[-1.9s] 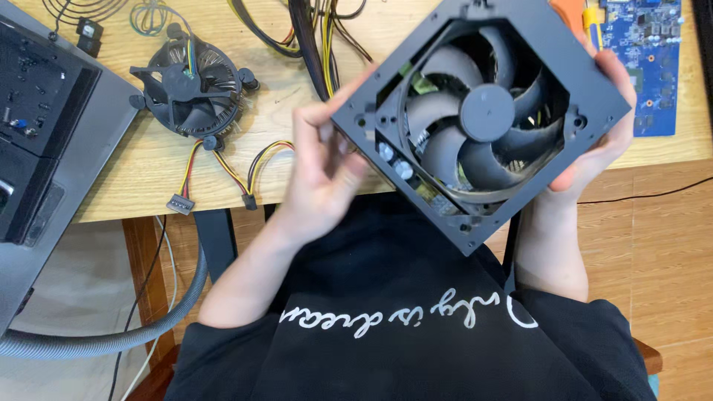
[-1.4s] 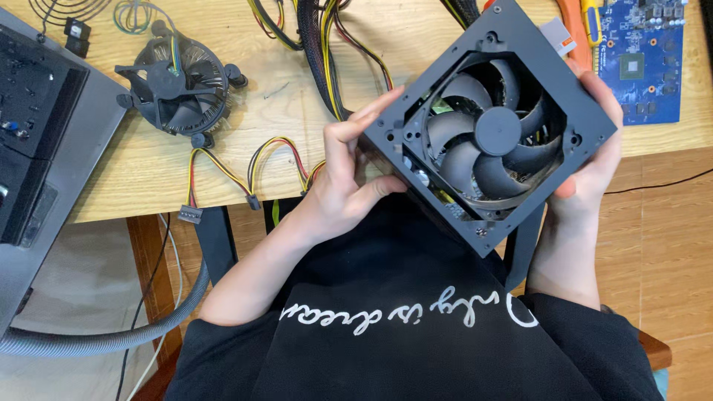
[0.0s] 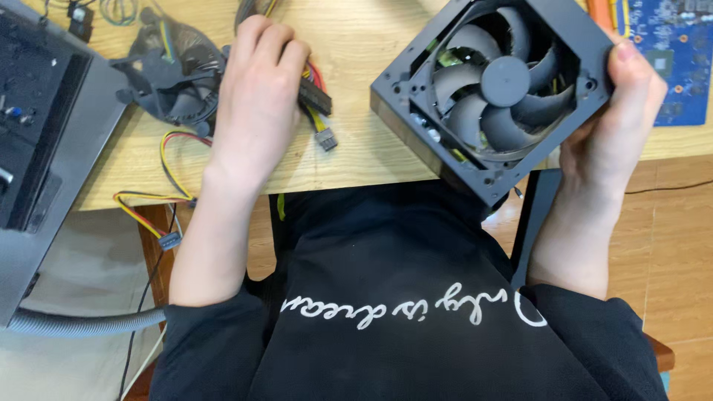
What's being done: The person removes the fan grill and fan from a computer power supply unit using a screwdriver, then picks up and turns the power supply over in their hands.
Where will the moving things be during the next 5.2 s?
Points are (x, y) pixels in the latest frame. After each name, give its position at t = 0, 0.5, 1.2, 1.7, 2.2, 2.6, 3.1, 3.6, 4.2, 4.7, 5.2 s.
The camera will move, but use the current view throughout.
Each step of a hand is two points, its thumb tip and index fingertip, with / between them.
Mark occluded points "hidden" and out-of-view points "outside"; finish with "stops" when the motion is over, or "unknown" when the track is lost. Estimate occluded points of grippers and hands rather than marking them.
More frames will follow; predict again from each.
black power supply unit: (494, 89) (501, 73) stops
bundle of power cables: (278, 61) (288, 63) (302, 22) stops
red-handled screwdriver: hidden hidden hidden outside (677, 46) (702, 37) outside (708, 35) outside outside outside
left hand: (282, 81)/(298, 52) (287, 72)/(309, 23) (317, 106)/(331, 72) (354, 140)/(382, 110) (526, 102)/(573, 54) outside outside outside outside outside outside
right hand: (629, 59)/(585, 27) (677, 27)/(638, 21) (631, 50)/(628, 40) (687, 72)/(689, 44) (653, 65)/(663, 64) (603, 106)/(644, 51) (489, 145)/(538, 71) (597, 97)/(635, 66) (603, 107)/(632, 76) (642, 65)/(669, 56) (664, 81)/(695, 62)

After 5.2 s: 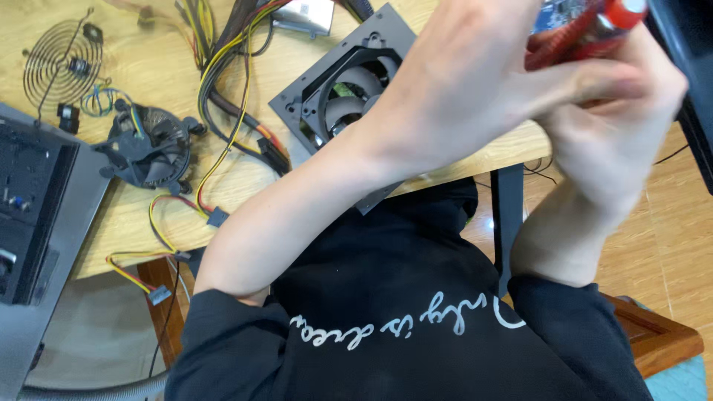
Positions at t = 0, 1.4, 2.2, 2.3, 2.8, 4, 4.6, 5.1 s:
red-handled screwdriver: (568, 39) (543, 40) (534, 26) hidden hidden hidden (566, 72) (540, 62)
left hand: (615, 85)/(609, 4) (613, 80)/(586, 8) (549, 56)/(579, 10) (543, 47)/(582, 21) (573, 30)/(590, 22) unknown
right hand: (542, 79)/(557, 61) (511, 82)/(539, 37) (498, 79)/(565, 11) (501, 88)/(570, 2) (537, 69)/(589, 26) (550, 86)/(576, 50) (541, 107)/(580, 65) (529, 96)/(557, 64)

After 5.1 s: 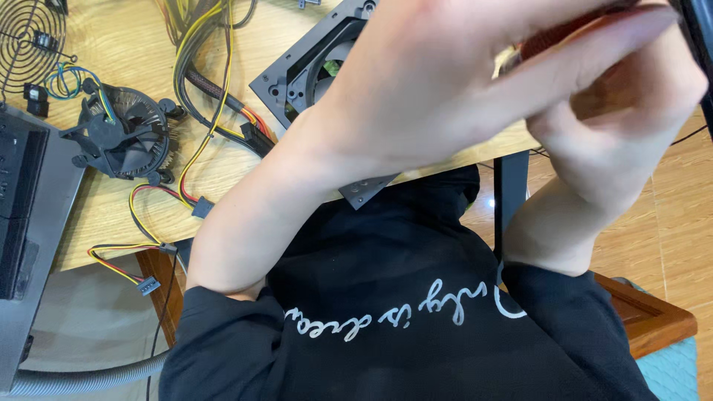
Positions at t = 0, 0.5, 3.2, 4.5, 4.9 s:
red-handled screwdriver: (557, 39) (612, 34) hidden (476, 133) (476, 156)
left hand: (609, 97)/(631, 46) (450, 69)/(463, 51) (82, 199)/(64, 183) (493, 172)/(483, 99) (505, 207)/(496, 123)
right hand: (538, 78)/(571, 42) (571, 61)/(593, 26) unknown

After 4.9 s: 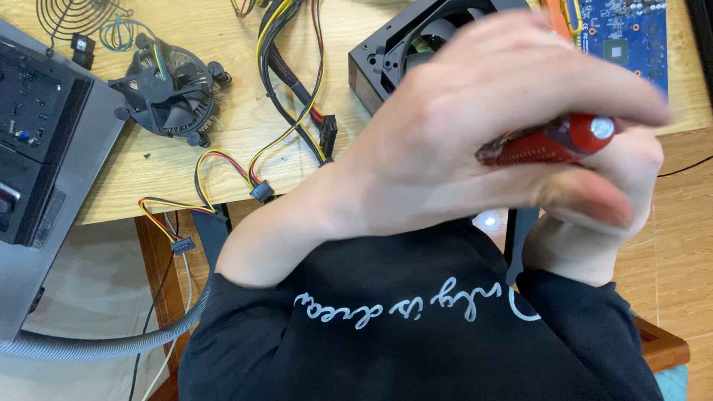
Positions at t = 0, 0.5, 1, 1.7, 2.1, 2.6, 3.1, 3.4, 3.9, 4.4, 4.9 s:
red-handled screwdriver: (535, 145) (540, 119) (572, 93) (528, 139) (574, 113) (551, 108) (534, 115) (541, 113) (552, 120) (527, 142) (528, 144)
left hand: (583, 182)/(590, 99) (599, 180)/(606, 129) (557, 182)/(642, 73) (591, 187)/(594, 106) (585, 144)/(603, 98) (568, 172)/(605, 84) (580, 180)/(555, 82) (548, 158)/(596, 115) (538, 194)/(575, 107) (532, 206)/(576, 104) (541, 210)/(551, 113)
right hand: (517, 144)/(547, 113) (507, 134)/(528, 112) (495, 134)/(524, 110) (482, 142)/(531, 86) (485, 158)/(533, 73) (502, 137)/(542, 78) (462, 140)/(510, 94) (480, 153)/(512, 95) (503, 137)/(533, 113) (508, 143)/(541, 107) (500, 156)/(530, 115)

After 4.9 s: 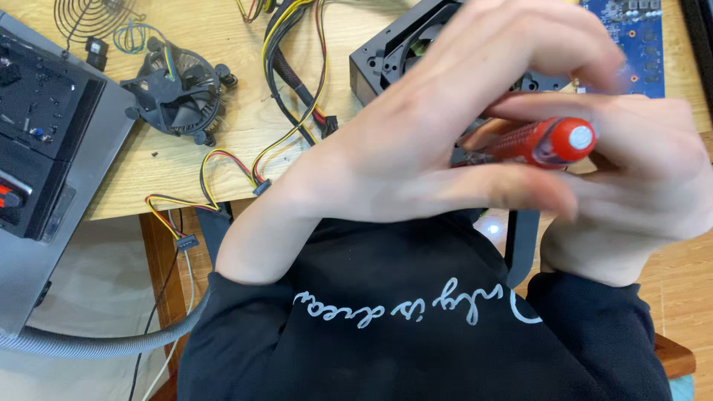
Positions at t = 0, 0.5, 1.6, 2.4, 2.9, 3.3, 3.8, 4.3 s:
black power supply unit: (418, 50) (418, 50) (418, 50) (418, 50) (418, 50) (418, 50) (455, 91) (467, 80)
red-handled screwdriver: (524, 145) (524, 145) (507, 154) (510, 169) (534, 152) (575, 149) (664, 173) (631, 160)
left hand: (536, 207)/(543, 114) (554, 199)/(543, 101) (544, 216)/(569, 111) (577, 212)/(582, 121) (497, 202)/(526, 100) (436, 184)/(443, 158) (432, 188)/(429, 176) (418, 171)/(422, 161)
right hand: (498, 158)/(526, 119) (486, 177)/(503, 123) (500, 150)/(521, 111) (478, 164)/(486, 129) (467, 181)/(472, 130) (483, 163)/(498, 107) (573, 190)/(598, 134) (553, 179)/(573, 129)

